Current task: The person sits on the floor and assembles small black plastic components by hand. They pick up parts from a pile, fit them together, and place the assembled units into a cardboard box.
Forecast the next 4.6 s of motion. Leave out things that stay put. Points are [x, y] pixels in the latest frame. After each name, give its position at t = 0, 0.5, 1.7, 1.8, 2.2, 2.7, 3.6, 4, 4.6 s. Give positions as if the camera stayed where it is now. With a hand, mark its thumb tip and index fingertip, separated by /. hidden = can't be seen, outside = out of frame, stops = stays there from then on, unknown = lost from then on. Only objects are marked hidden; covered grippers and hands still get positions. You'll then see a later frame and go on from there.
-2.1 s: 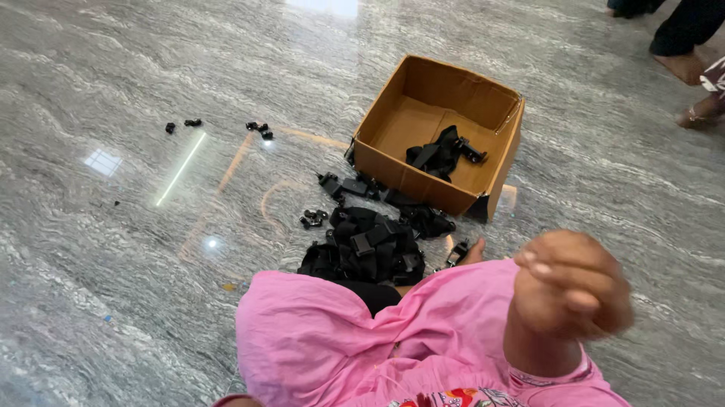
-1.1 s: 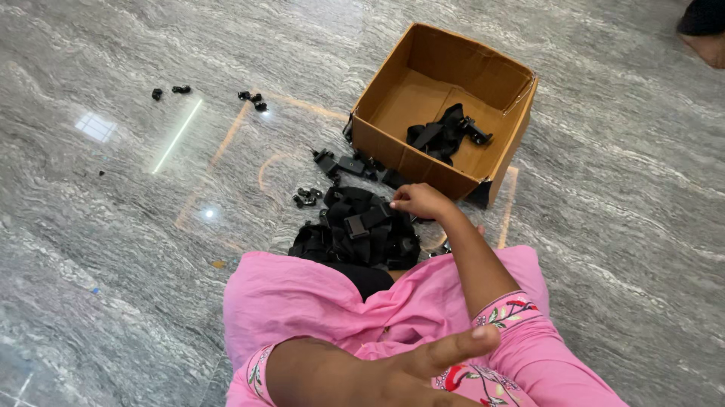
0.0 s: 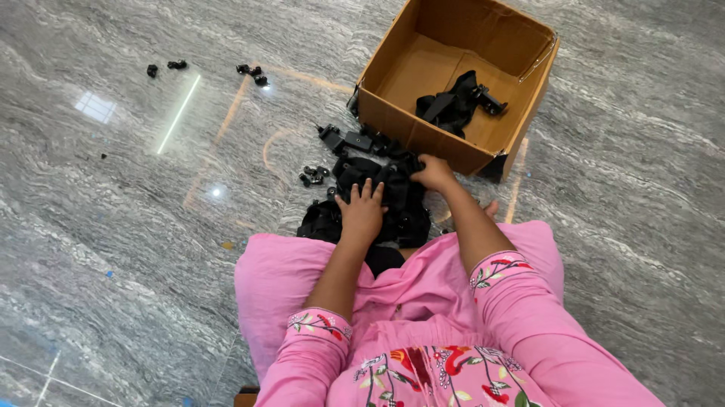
black head strap with mount: [410, 172] [420, 156] [386, 160] [384, 164] [390, 159] [423, 142] [400, 150] [407, 170] [418, 175]
left hand: [385, 215]/[378, 183] [341, 249]/[341, 234] [366, 178]/[363, 155] [369, 183]/[362, 150] [384, 195]/[403, 169] [397, 187]/[381, 158] [399, 188]/[383, 164] [414, 199]/[400, 183] [409, 207]/[400, 183]
right hand: [414, 178]/[419, 161] [415, 149]/[416, 143] [424, 142]/[425, 138] [420, 152]/[424, 145] [397, 158]/[391, 133] [433, 148]/[426, 124] [398, 168]/[392, 157] [400, 160]/[388, 152] [427, 156]/[417, 127]

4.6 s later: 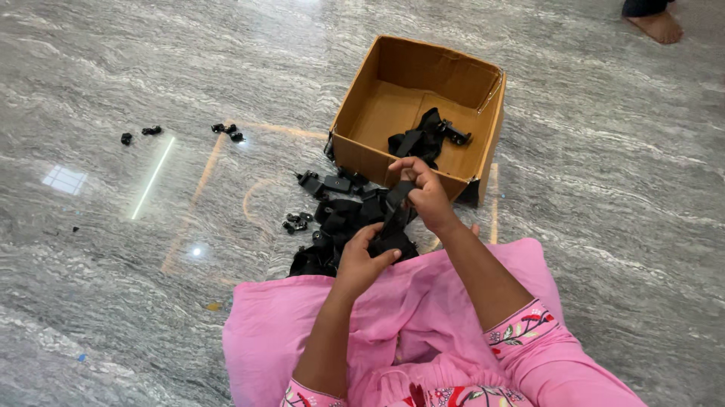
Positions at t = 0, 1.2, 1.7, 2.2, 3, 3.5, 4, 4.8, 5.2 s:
black head strap with mount: [393, 226] [399, 208] [395, 206] [396, 199] [398, 222] [382, 217] [376, 236] [291, 232] [278, 231]
left hand: [391, 247]/[380, 224] [381, 231]/[364, 210] [364, 225]/[364, 213] [344, 218]/[345, 204] [370, 229]/[406, 230] [330, 232]/[326, 201] [376, 240]/[364, 212] [282, 233]/[285, 213] [271, 229]/[278, 224]
right hand: [402, 196]/[389, 171] [424, 176]/[409, 163] [438, 180]/[416, 157] [450, 163]/[436, 144] [442, 220]/[381, 174] [429, 178]/[421, 172] [391, 222]/[372, 210] [371, 268]/[339, 237] [369, 240]/[351, 227]

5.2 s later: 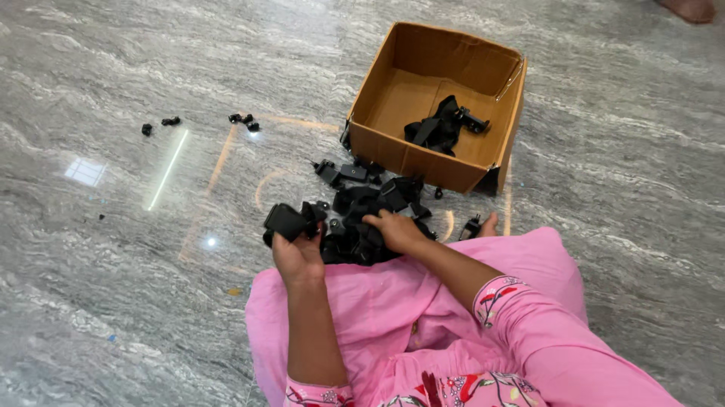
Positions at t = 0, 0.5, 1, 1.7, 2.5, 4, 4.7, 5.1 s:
black head strap with mount: [291, 222] [289, 221] [302, 225] [321, 227] [332, 212] [345, 211] [345, 214] [333, 207]
black elastic strap bundle: [367, 232] [405, 168] [401, 207] [401, 207] [401, 207] hidden hidden hidden
left hand: [285, 220]/[292, 215] [283, 217]/[292, 211] [288, 216]/[293, 214] [345, 216]/[352, 215] [337, 211]/[311, 200] [340, 213]/[330, 198] [339, 212]/[331, 197] [327, 210]/[317, 197]
right hand: [382, 231]/[365, 218] [422, 176]/[414, 151] [419, 225]/[418, 224] [402, 250]/[397, 233] [397, 284]/[395, 272] [381, 211]/[376, 199] [375, 242]/[377, 226] [366, 213]/[367, 207]

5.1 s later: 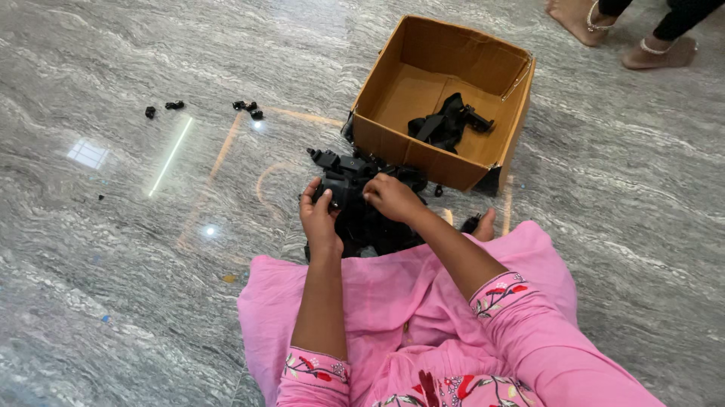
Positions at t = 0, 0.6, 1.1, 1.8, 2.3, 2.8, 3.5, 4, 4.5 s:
black head strap with mount: [335, 190] [341, 194] [299, 190] [384, 207] [378, 210] [410, 193] [395, 185] [410, 190] [407, 224]
black phone clamp with screw: hidden hidden [377, 175] [428, 181] [397, 183] [467, 151] [490, 146] [475, 152] [401, 174]
left hand: [329, 193]/[320, 180] [333, 195]/[325, 181] [299, 192]/[281, 182] [383, 195]/[381, 187] [393, 203]/[380, 195] [387, 201]/[380, 194] [356, 185]/[349, 177] [382, 192]/[367, 177] [406, 210]/[395, 190]
right hand: [367, 199]/[368, 194] [362, 225]/[357, 203] [373, 183]/[375, 169] [450, 161]/[436, 162] [405, 186]/[406, 154] [497, 137]/[484, 128] [526, 132]/[509, 124] [507, 135]/[491, 127] [422, 174]/[421, 166]

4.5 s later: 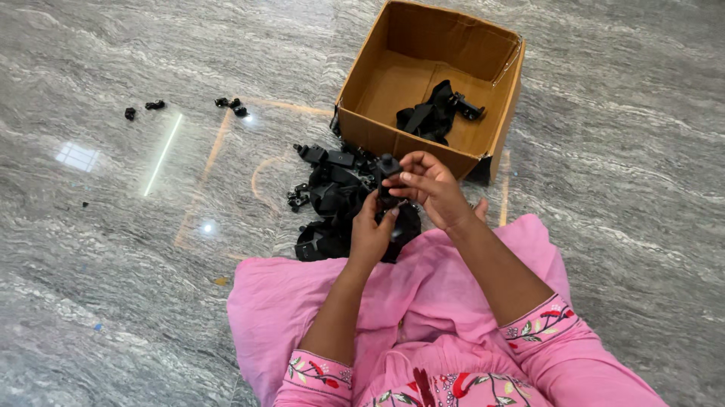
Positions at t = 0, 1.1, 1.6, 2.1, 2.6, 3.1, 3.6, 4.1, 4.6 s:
black head strap with mount: [397, 224] [375, 235] [382, 234] [378, 238] [376, 236] [374, 248] stops
black phone clamp with screw: [387, 173] [346, 176] [355, 176] [372, 186] [363, 176] [379, 184] [367, 181] [374, 173] [389, 180]
left hand: [394, 209]/[383, 188] [347, 192]/[358, 186] [356, 195]/[362, 185] [358, 193]/[370, 201] [362, 195]/[370, 187] [378, 205]/[372, 192] [367, 198]/[370, 192] [369, 200]/[372, 186] [377, 206]/[379, 185]
right hand: [408, 173]/[407, 164] [375, 203]/[386, 198] [378, 196]/[385, 207] [372, 216]/[386, 215] [377, 208]/[382, 210] [382, 221]/[378, 230] [375, 220]/[374, 223] [384, 209]/[383, 221] [388, 217]/[381, 224]

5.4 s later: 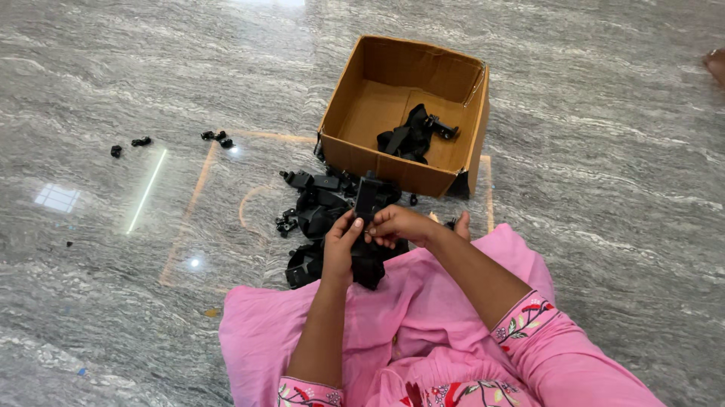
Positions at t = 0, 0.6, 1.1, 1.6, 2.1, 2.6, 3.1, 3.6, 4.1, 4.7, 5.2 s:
black phone clamp with screw: [367, 197] [360, 191] [364, 193] [366, 198] [361, 191] [358, 191] [357, 191] [349, 189] [346, 190] [351, 190] [352, 189]
left hand: [360, 221]/[364, 208] [353, 219]/[355, 204] [357, 224]/[354, 201] [357, 221]/[355, 204] [358, 223]/[364, 210] [356, 222]/[363, 211] [355, 221]/[361, 209] [349, 219]/[352, 205] [347, 218]/[349, 203] [354, 220]/[356, 205] [353, 220]/[355, 205]
right hand: [371, 231]/[371, 238] [369, 224]/[368, 232] [369, 225]/[367, 235] [365, 229]/[365, 235] [369, 225]/[369, 231] [367, 228]/[366, 231] [367, 230]/[369, 229] [365, 227]/[365, 224] stops

